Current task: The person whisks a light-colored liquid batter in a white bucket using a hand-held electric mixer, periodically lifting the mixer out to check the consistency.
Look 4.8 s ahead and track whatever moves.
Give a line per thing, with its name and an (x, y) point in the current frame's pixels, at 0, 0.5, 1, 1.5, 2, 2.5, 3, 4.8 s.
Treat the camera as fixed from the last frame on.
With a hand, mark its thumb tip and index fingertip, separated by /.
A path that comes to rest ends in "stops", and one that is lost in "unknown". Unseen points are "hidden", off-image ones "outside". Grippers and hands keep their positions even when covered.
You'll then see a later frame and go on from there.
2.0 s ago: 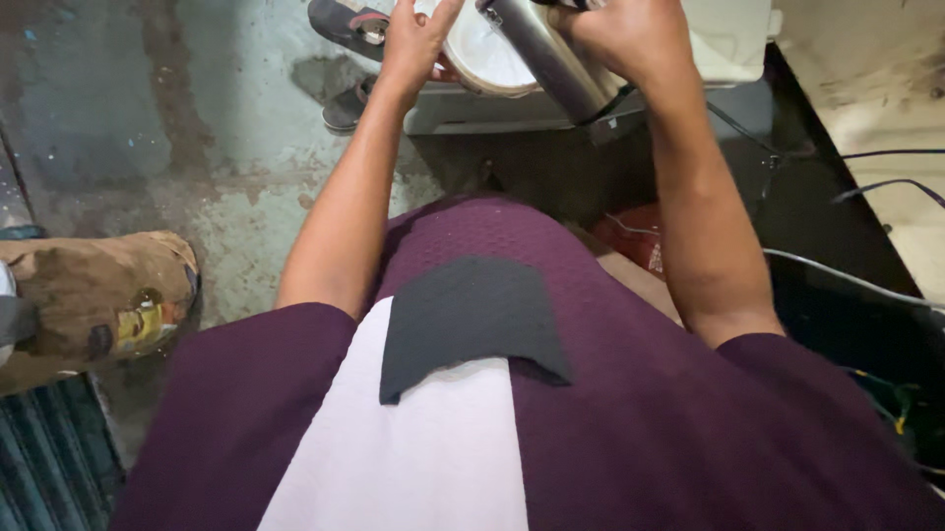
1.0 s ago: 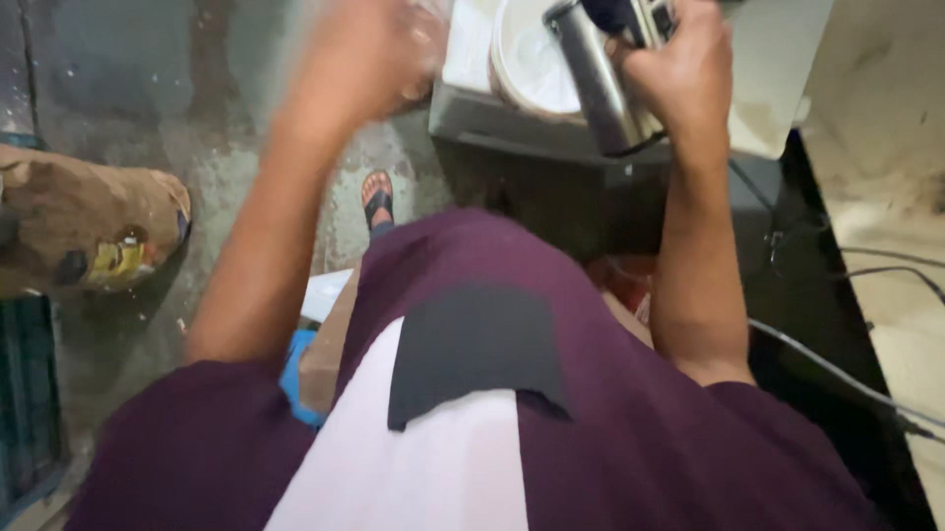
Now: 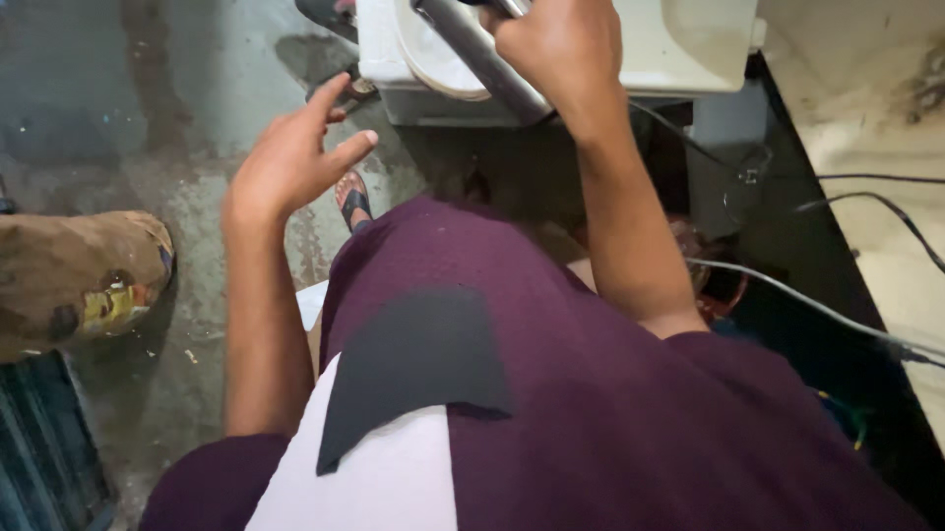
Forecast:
silver electric hand mixer: (490, 47) (479, 66) (501, 51) (495, 51) (497, 21) (490, 41) hidden hidden
white plastic bucket: (443, 47) (443, 47) (443, 47) (447, 41) (432, 33) (426, 42) (423, 52) hidden
left hand: (369, 148)/(339, 78) (367, 135)/(341, 56) (306, 7)/(271, 29) (424, 49)/outside (392, 42)/(363, 24) (389, 44)/(363, 18) (368, 33)/(348, 15) unknown
right hand: (493, 21)/(511, 2) (488, 48)/(501, 3) (496, 36)/outside (496, 45)/(511, 6) outside (502, 14)/outside unknown

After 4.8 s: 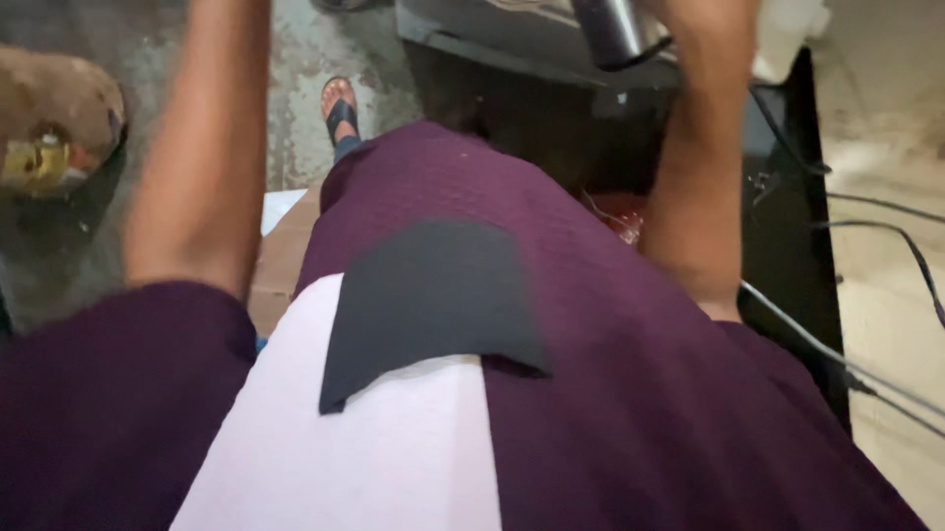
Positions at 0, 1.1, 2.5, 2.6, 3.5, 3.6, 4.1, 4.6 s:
silver electric hand mixer: hidden (617, 13) outside outside (631, 29) (640, 29) (628, 26) (588, 38)

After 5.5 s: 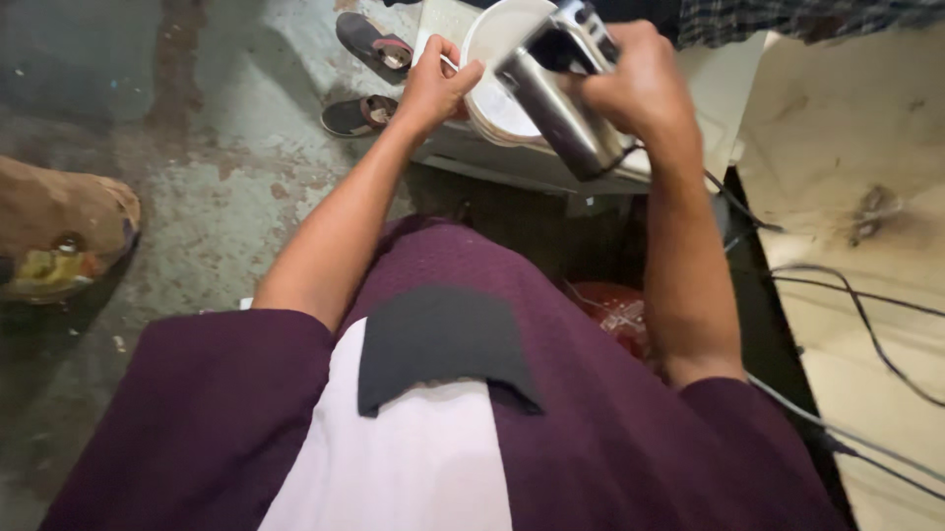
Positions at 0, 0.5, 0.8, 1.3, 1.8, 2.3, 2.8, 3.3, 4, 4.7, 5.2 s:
silver electric hand mixer: (567, 94) (585, 104) (567, 87) (576, 104) (591, 111) (595, 108) (571, 151) (563, 129) (567, 154) (548, 163) (573, 155)
white plastic bucket: (509, 74) (516, 73) (539, 74) (536, 67) (519, 76) (541, 74) (552, 100) (554, 69) (532, 64) (563, 73) (576, 82)
left hand: (481, 67)/(458, 62) (481, 69)/(460, 43) (488, 74)/(476, 55) (485, 72)/(472, 56) (480, 63)/(468, 50) (475, 97)/(461, 75) (463, 139)/(452, 114) (452, 96)/(449, 59) (444, 95)/(435, 68) (438, 112)/(428, 90) (457, 125)/(446, 100)
right hand: (570, 80)/(583, 55) (589, 83)/(601, 56) (572, 80)/(583, 51) (582, 91)/(598, 59) (588, 86)/(613, 52) (598, 104)/(612, 81) (578, 158)/(586, 136) (565, 150)/(582, 130) (563, 163)/(585, 132) (556, 180)/(571, 146) (571, 174)/(592, 141)

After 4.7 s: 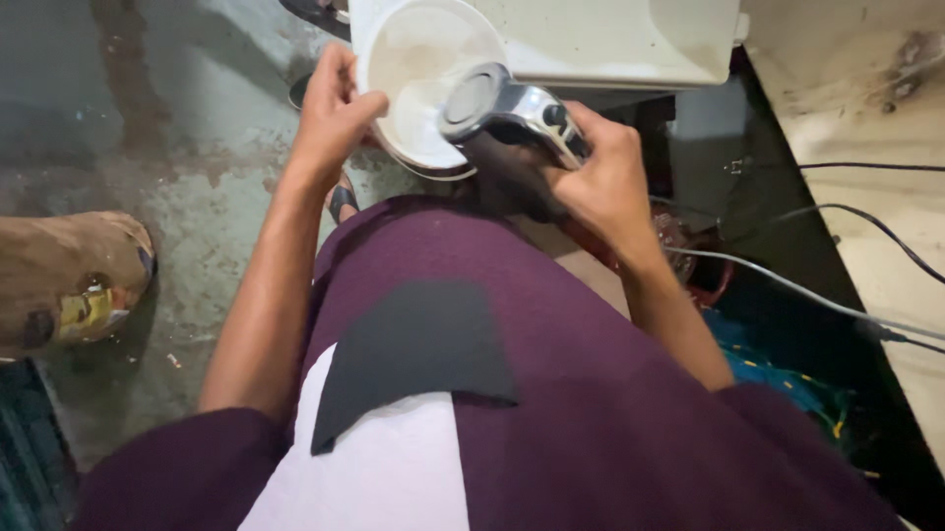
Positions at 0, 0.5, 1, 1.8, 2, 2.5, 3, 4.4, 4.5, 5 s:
silver electric hand mixer: (512, 136) (539, 118) (503, 118) (502, 126) (521, 135) (497, 137) (524, 136) (502, 129) (500, 139) (497, 123)
white plastic bucket: (433, 86) (453, 96) (457, 101) (445, 87) (433, 83) (434, 71) (447, 78) (458, 61) (453, 61) (448, 78)
left hand: (386, 101)/(368, 79) (411, 110)/(391, 85) (413, 112)/(394, 89) (402, 98)/(379, 74) (386, 91)/(361, 72) (393, 88)/(367, 67) (398, 99)/(373, 73) (412, 90)/(390, 64) (403, 85)/(383, 60) (406, 91)/(381, 70)
right hand: (526, 153)/(533, 108) (541, 141)/(558, 94) (525, 152)/(537, 100) (518, 154)/(531, 105) (528, 155)/(543, 111) (510, 162)/(527, 113) (528, 160)/(548, 112) (509, 161)/(528, 106) (515, 169)/(533, 114) (517, 159)/(528, 104)

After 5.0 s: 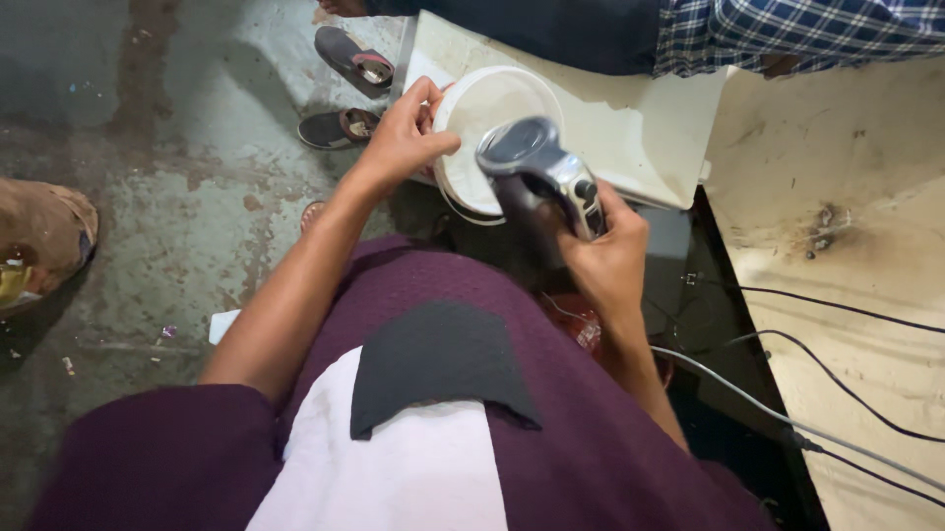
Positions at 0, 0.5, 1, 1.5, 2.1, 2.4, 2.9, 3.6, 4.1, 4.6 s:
silver electric hand mixer: (537, 183) (539, 179) (541, 177) (543, 181) (548, 195) (525, 181) (525, 182) (516, 180) (538, 195) (523, 172)
white plastic bucket: (493, 139) (497, 141) (489, 132) (481, 137) (476, 125) (471, 148) (477, 138) (474, 133) (460, 146) (476, 133)
left hand: (454, 139)/(438, 117) (455, 142)/(442, 114) (447, 136)/(432, 113) (438, 139)/(428, 113) (431, 131)/(421, 107) (433, 153)/(421, 129) (439, 134)/(421, 109) (433, 137)/(415, 116) (422, 142)/(407, 120) (430, 149)/(413, 124)

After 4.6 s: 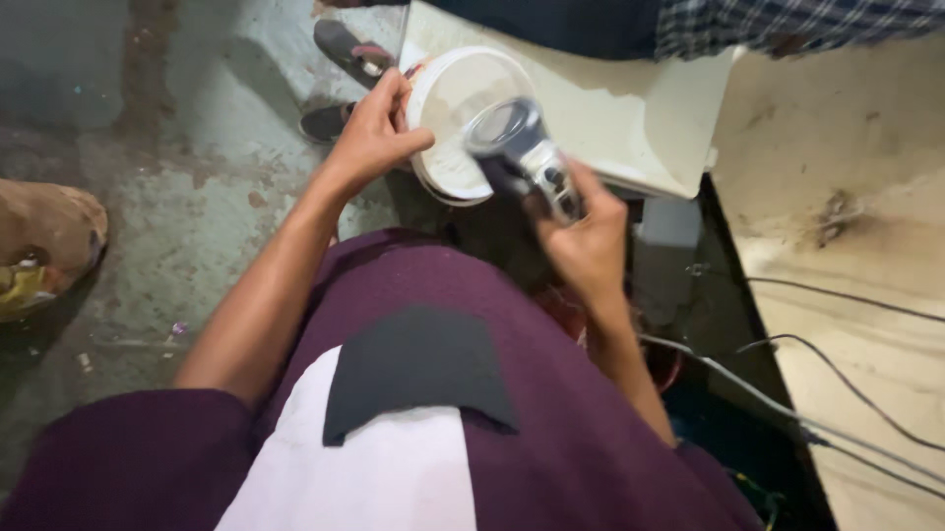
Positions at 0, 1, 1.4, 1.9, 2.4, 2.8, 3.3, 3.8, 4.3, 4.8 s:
silver electric hand mixer: (520, 165) (544, 190) (513, 147) (530, 113) (532, 136) (517, 107) (510, 95) (530, 114) (504, 88) (498, 86)
white plastic bucket: (472, 124) (470, 144) (478, 111) (474, 102) stops
left hand: (426, 142)/(407, 116) (428, 138)/(413, 112) (437, 119)/(422, 100) (430, 109)/(419, 64) (431, 79)/(423, 55) (433, 76)/(425, 48) (435, 73)/(425, 45) (433, 79)/(424, 50) stops
right hand: (532, 212)/(551, 168) (546, 208)/(559, 172) (524, 162)/(536, 132) (538, 105)/(555, 73) (540, 136)/(538, 102) (523, 99)/(531, 67) (523, 85)/(538, 56) (538, 110)/(544, 83) (511, 80)/(520, 48) (501, 78)/(518, 47)

